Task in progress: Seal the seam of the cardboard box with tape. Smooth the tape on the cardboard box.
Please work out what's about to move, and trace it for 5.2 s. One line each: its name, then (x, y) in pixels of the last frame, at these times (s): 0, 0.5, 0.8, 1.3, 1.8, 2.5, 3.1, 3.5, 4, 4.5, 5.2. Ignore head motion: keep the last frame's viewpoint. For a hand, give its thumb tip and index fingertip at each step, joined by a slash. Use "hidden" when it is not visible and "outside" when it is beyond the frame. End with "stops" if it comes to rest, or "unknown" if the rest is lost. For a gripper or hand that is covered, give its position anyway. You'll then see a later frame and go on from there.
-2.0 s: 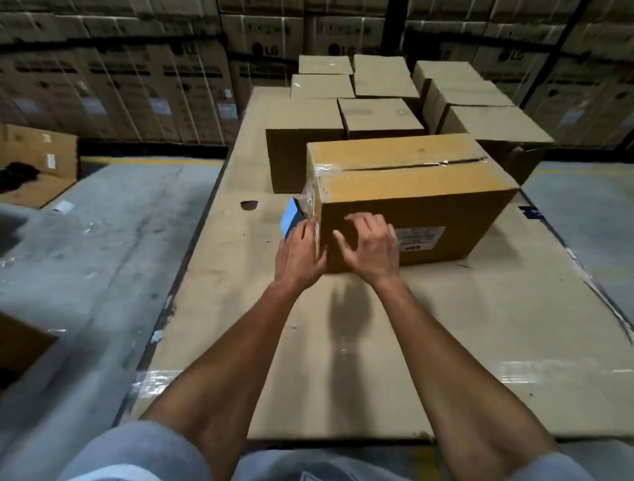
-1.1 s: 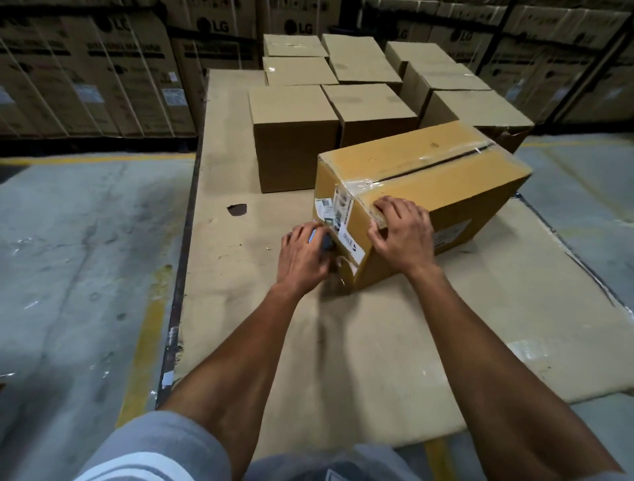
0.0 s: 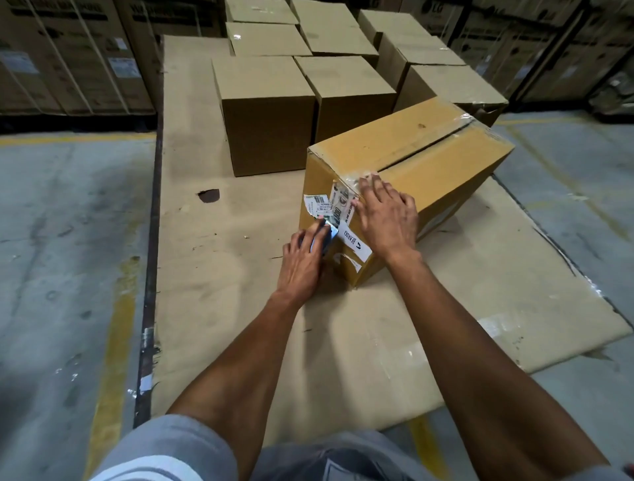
blue tape dispenser with tape roll: (324, 240) (325, 233) (328, 229) (328, 231) (330, 231) (311, 245) (292, 262) (278, 270) (252, 263) (250, 266) (220, 263)
left hand: (323, 264)/(324, 226) (328, 255)/(328, 225) (325, 252)/(328, 225) (322, 248)/(327, 222) (325, 243)/(332, 220) (308, 255)/(312, 236) (296, 245)/(297, 234) (277, 236)/(284, 243) (252, 263)/(246, 244) (242, 256)/(238, 239) (334, 188)/(343, 160)
right hand: (355, 201)/(365, 175) (342, 197)/(364, 163) (341, 199)/(366, 165) (340, 224)/(361, 160) (339, 224)/(358, 161) (324, 228)/(330, 178) (319, 259)/(303, 224) (309, 263)/(295, 241) (266, 270)/(265, 255) (260, 272)/(255, 236) (346, 192)/(367, 160)

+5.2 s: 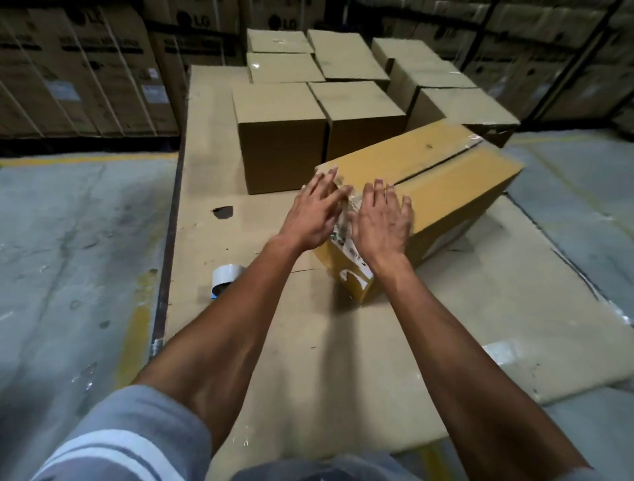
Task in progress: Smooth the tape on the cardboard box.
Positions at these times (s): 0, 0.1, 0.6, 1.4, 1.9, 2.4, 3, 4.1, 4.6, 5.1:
yellow-brown cardboard box with labels: (416, 201) (416, 203) (420, 209) (420, 204) (418, 204) (415, 206) (402, 207) (430, 233) (427, 234) (425, 231)
left hand: (339, 207)/(349, 180) (344, 211)/(352, 187) (352, 213)/(357, 188) (348, 232)/(355, 184) (350, 222)/(364, 194) (350, 215)/(365, 194) (346, 233)/(361, 205) (425, 274)/(419, 241) (417, 290)/(422, 242) (411, 285)/(418, 244)
right hand: (350, 211)/(371, 180) (355, 219)/(381, 190) (360, 218)/(391, 187) (350, 234)/(384, 189) (356, 230)/(377, 198) (357, 218)/(376, 201) (360, 242)/(373, 213) (436, 275)/(436, 248) (425, 296)/(439, 249) (426, 286)/(436, 247)

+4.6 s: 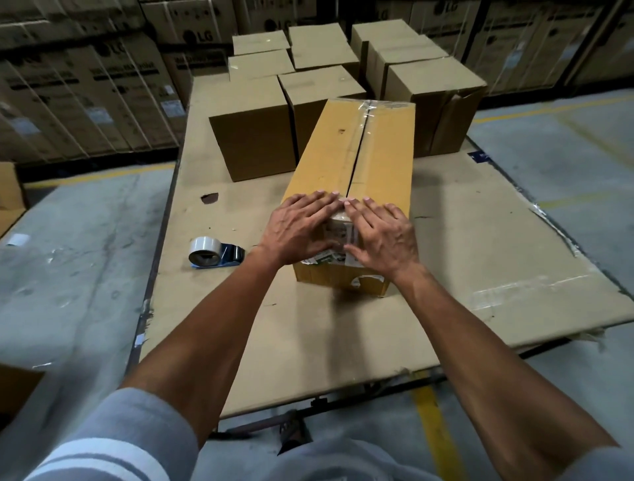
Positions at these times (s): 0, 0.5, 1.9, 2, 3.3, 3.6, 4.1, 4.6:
left hand: (336, 238)/(337, 195) (332, 234)/(337, 198) (329, 242)/(331, 200) (336, 239)/(331, 200) (333, 219)/(333, 202) (334, 240)/(331, 203) (339, 238)/(331, 202) (347, 206)/(329, 180)
right hand: (346, 243)/(354, 200) (346, 235)/(353, 200) (348, 250)/(354, 202) (346, 246)/(353, 202) (349, 228)/(354, 201) (346, 241)/(355, 202) (344, 229)/(355, 201) (347, 206)/(373, 178)

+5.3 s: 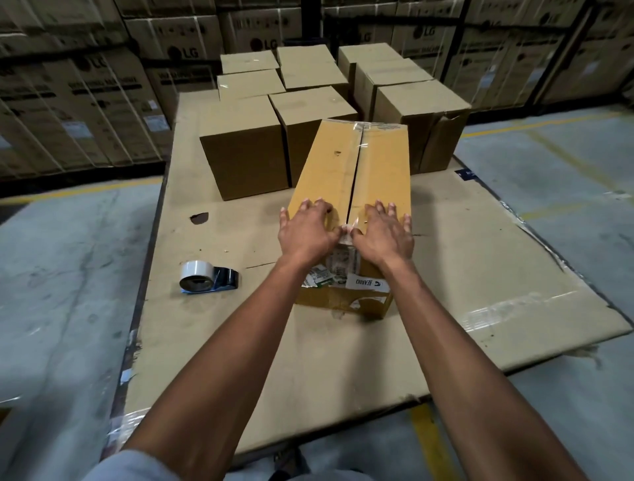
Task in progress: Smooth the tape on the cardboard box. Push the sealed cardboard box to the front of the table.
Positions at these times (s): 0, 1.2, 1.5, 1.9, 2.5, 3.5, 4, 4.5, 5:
yellow-brown cardboard box with labels: (351, 211) (350, 212) (350, 213) (349, 212) (340, 214) (332, 203) (330, 190) (324, 170) (320, 168)
left hand: (349, 225)/(330, 204) (344, 225)/(327, 200) (343, 224)/(328, 199) (340, 221)/(327, 200) (307, 234)/(299, 201) (267, 236)/(279, 198) (292, 230)/(285, 179) (270, 204)/(275, 151) (270, 214)/(268, 167)
right hand: (349, 226)/(370, 202) (346, 226)/(361, 204) (352, 225)/(361, 205) (351, 226)/(364, 204) (341, 235)/(349, 211) (340, 239)/(340, 196) (349, 222)/(346, 172) (332, 201)/(328, 149) (330, 202)/(328, 159)

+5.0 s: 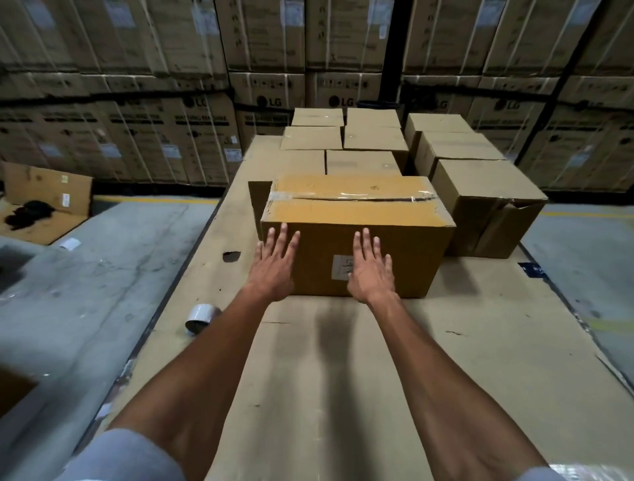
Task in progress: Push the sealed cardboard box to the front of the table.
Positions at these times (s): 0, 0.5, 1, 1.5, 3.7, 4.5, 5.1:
blue tape dispenser with tape roll: (202, 318) (202, 318) (214, 323) (219, 324) (225, 323) (224, 322) (228, 306)
left hand: (287, 276)/(295, 229) (230, 329)/(233, 294) (204, 336)/(207, 300) (211, 334)/(215, 302) (211, 308)/(211, 288) (217, 311)/(216, 291) (213, 316)/(221, 286)
right hand: (354, 278)/(360, 232) (294, 326)/(301, 296) (236, 330)/(242, 334) (237, 332)/(237, 336) (250, 329)/(252, 328) (255, 331)/(252, 324) (256, 306)/(253, 309)

